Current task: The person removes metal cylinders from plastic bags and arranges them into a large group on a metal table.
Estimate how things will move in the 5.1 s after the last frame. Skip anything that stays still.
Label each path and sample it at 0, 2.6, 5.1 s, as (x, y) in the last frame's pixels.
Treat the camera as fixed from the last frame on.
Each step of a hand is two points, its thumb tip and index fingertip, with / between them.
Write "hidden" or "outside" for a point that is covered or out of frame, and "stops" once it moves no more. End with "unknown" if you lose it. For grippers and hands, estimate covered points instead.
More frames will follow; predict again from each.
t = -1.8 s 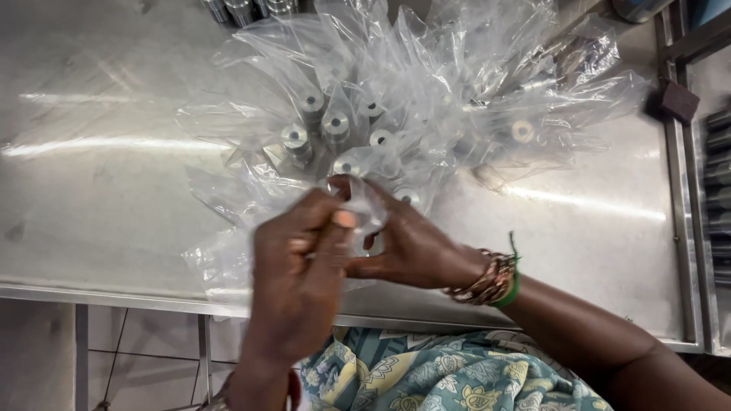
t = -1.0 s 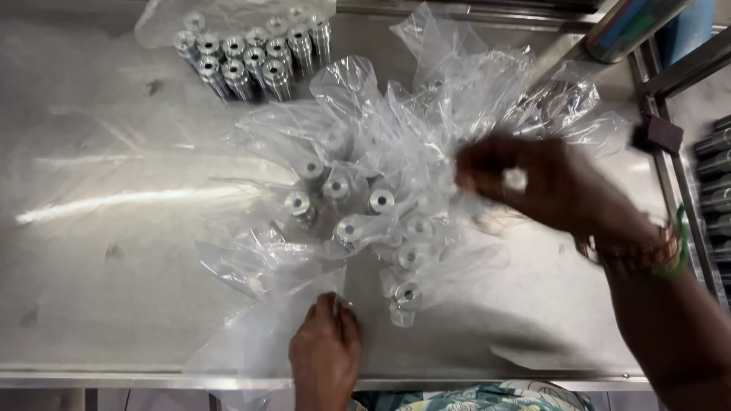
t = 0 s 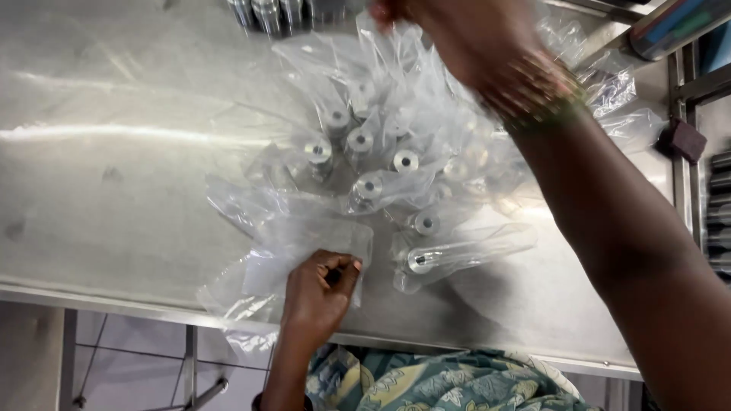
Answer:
small clear plastic bag: (314, 240) (678, 265) hidden
large bunch of bagged metal cylinders: (377, 126) (377, 126) (415, 146)
left hand: (358, 264)/(352, 268) (460, 334)/(448, 320) (430, 228)/(339, 158)

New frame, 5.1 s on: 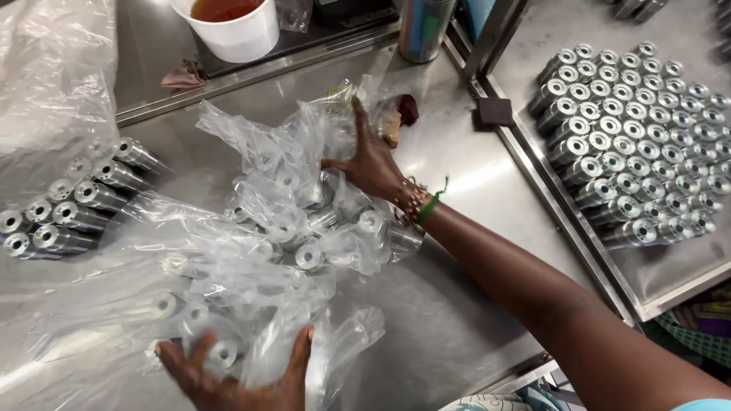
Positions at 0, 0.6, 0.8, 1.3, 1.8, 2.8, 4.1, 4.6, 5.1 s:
large bunch of bagged metal cylinders: (257, 263) (262, 250) (259, 250) (167, 287) (28, 378) outside stops
small bunch of bagged metal cylinders: hidden hidden hidden hidden (135, 329) (135, 329) (135, 329) (135, 329) (282, 239)
left hand: (305, 326)/(156, 340) (275, 283)/(261, 280) (270, 298)/(268, 293) (152, 355)/(144, 342) outside outside outside unknown
right hand: (321, 167)/(361, 94) (303, 183)/(288, 170) (288, 212)/(271, 194) (175, 294)/(154, 276) outside outside outside (391, 127)/(391, 82) (274, 85)/(277, 87)

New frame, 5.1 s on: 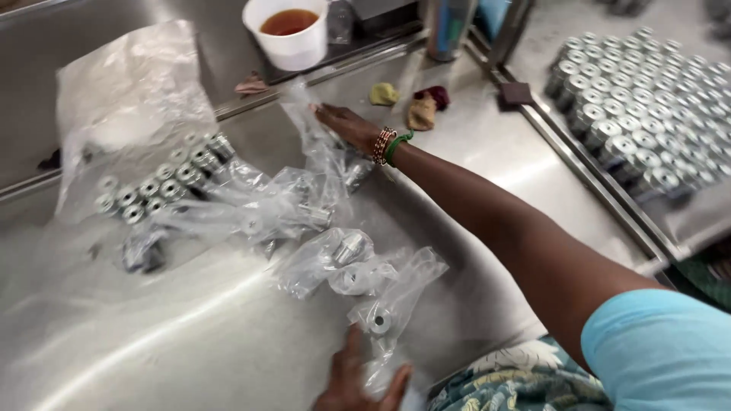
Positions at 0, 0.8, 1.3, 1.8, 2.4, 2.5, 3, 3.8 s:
small bunch of bagged metal cylinders: (331, 234) (254, 282) (122, 386) outside (1, 367) (10, 363) outside outside
bagged metal cylinder: (143, 251) (143, 251) (143, 251) (143, 251) (143, 251) (132, 259) (64, 240) (64, 240)
bagged metal cylinder: hidden hidden hidden hidden (205, 308) (178, 314) hidden hidden
left hand: (413, 367)/(358, 313) (300, 298)/(225, 294) (120, 407)/outside outside outside outside outside outside
right hand: (315, 112)/(315, 114) (190, 245)/(193, 225) (8, 363)/(48, 346) outside (222, 291)/(203, 237) (184, 330)/(150, 256) outside (356, 208)/(357, 199)

